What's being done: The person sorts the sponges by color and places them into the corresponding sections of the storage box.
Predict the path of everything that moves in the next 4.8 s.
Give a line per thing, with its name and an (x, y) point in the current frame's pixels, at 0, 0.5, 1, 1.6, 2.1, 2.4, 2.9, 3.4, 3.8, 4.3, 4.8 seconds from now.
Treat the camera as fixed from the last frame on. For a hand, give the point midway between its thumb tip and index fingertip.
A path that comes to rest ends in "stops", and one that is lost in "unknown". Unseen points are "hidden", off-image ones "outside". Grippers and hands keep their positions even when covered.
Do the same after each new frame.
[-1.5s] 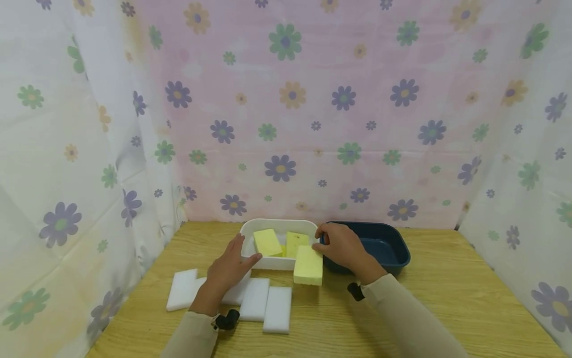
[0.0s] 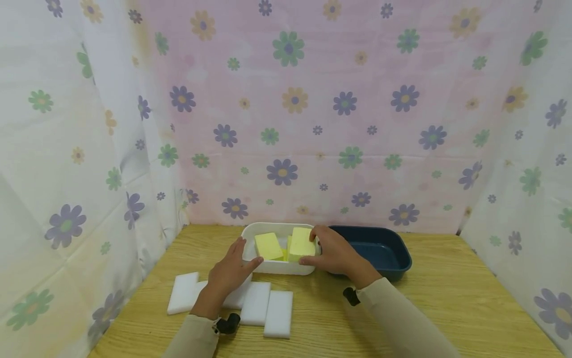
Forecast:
left hand: (248, 248) (248, 248) (248, 248) (248, 248) (249, 247) (249, 247) (249, 248) (248, 247) (257, 244) (280, 291) (272, 306)
right hand: (300, 253) (298, 253) (297, 254) (322, 244) (365, 237) (381, 238) unknown

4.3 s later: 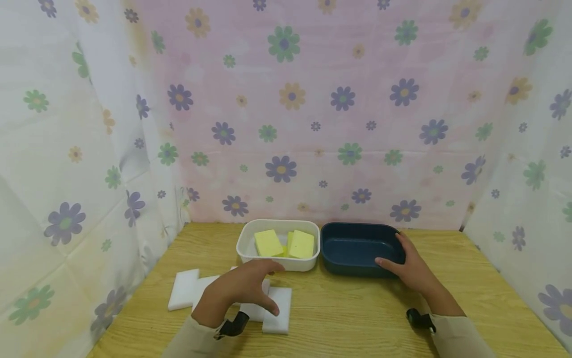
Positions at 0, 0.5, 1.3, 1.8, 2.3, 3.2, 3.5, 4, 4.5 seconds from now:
white sponge: (279, 310) (278, 310) (286, 305) (295, 304) (301, 297) (319, 268) (321, 251) (329, 223) (335, 230)
left hand: (277, 289) (269, 303) (277, 305) (285, 294) (291, 285) (299, 259) (300, 245) (306, 224) (314, 233)

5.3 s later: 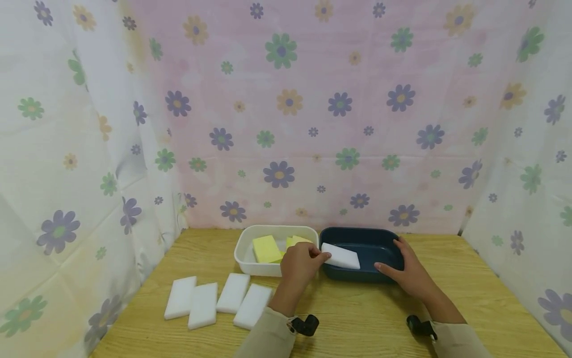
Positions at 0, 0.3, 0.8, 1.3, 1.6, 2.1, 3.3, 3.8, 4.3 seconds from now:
left hand: (322, 257) (324, 260) (324, 259) (324, 259) (326, 259) (315, 275) (237, 310) (229, 313) (240, 315)

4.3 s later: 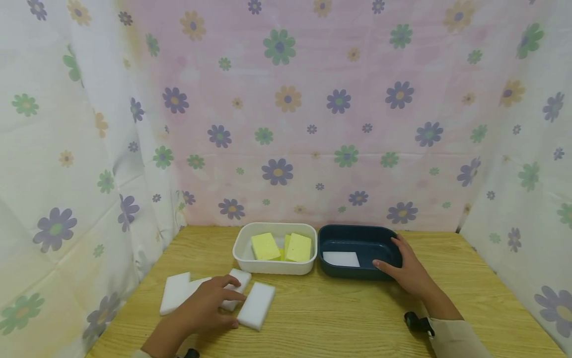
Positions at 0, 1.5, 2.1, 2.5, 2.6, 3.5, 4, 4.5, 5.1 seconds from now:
white sponge: (256, 305) (282, 309) (289, 298) (295, 289) (296, 287) (311, 271) (323, 261) (335, 255) (338, 249)
left hand: (238, 312) (267, 319) (277, 307) (284, 296) (285, 295) (301, 276) (312, 267) (325, 262) (331, 253)

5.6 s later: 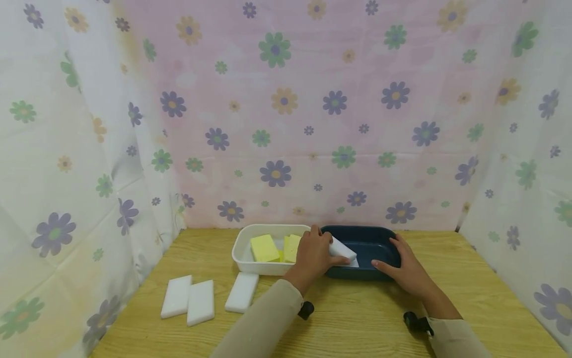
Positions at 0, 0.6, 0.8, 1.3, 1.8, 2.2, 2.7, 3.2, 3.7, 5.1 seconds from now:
white sponge: (341, 250) (343, 254) (343, 254) (345, 251) (345, 243) (344, 238) (344, 250) stops
left hand: (334, 253) (332, 252) (332, 250) (328, 252) (328, 247) (331, 247) (331, 253) (318, 255) (299, 259) (238, 288)

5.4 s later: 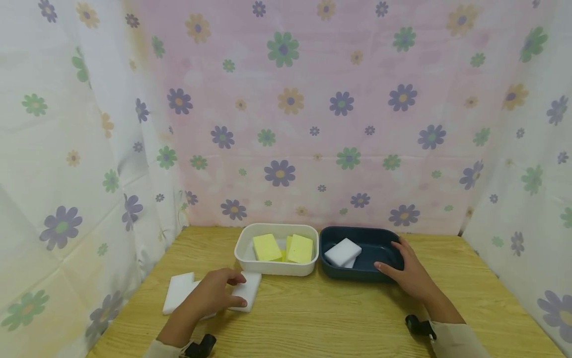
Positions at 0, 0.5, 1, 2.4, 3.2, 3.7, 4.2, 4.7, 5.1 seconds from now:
white sponge: (246, 291) (253, 296) (253, 298) (271, 299) (285, 296) (290, 288) (295, 286) (301, 283) (306, 277)
left hand: (241, 294) (243, 297) (244, 301) (260, 302) (274, 298) (279, 287) (282, 282) (287, 280) (292, 277)

